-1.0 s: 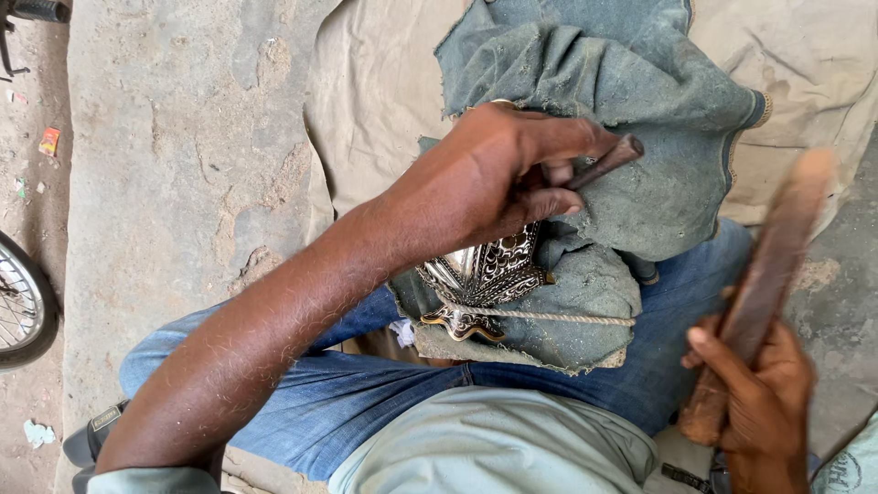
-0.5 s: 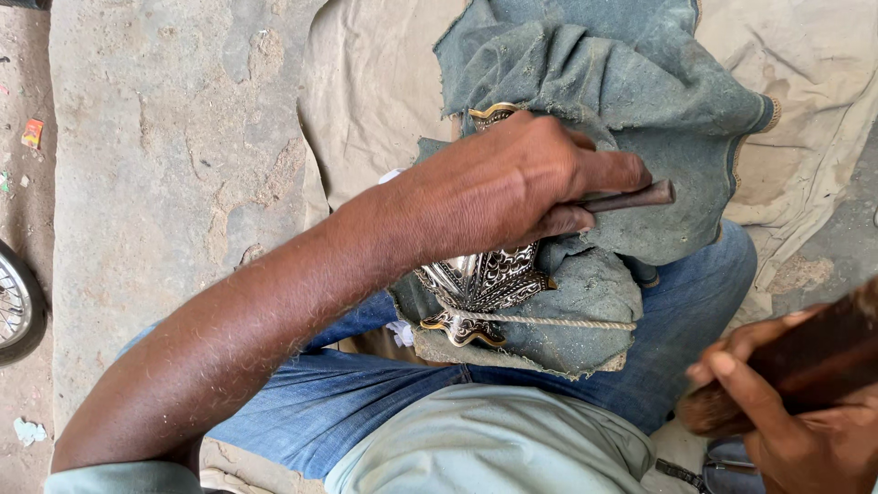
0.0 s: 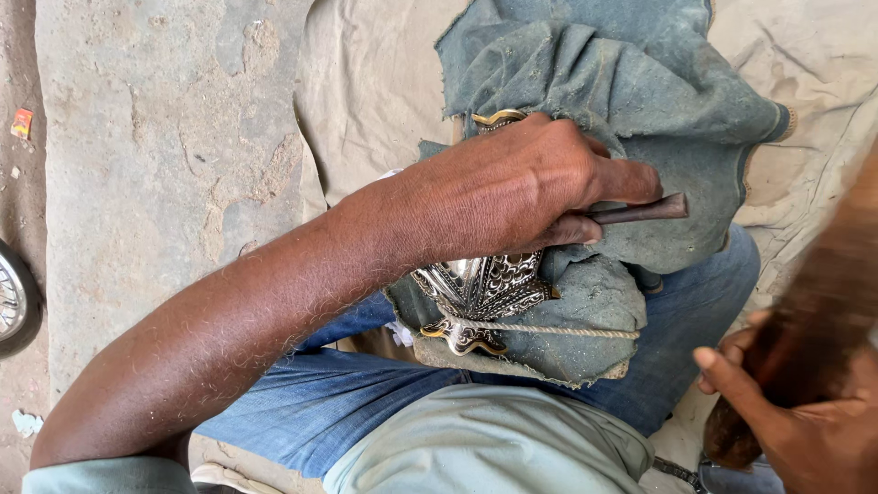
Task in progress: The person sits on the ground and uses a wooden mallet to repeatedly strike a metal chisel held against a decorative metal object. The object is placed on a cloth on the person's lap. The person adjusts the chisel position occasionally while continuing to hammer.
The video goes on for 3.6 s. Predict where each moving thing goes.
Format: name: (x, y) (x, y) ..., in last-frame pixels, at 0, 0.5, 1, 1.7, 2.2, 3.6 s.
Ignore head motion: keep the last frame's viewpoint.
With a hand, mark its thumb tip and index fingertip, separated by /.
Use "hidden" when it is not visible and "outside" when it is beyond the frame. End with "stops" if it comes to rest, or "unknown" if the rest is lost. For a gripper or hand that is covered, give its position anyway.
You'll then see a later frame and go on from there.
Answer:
wooden mallet: (812, 322) (787, 366) (734, 314) (728, 332) (731, 340) (758, 387)
metal chisel: (631, 213) (631, 222) (635, 233) (636, 245) stops
left hand: (601, 246)/(678, 191) (599, 259)/(674, 203) (599, 257)/(676, 210) (600, 266)/(680, 223) stops
right hand: (707, 360)/(739, 330) (690, 371)/(717, 360) (670, 380)/(699, 370) (664, 392)/(690, 382) (676, 393)/(687, 375) (672, 379)/(696, 377)

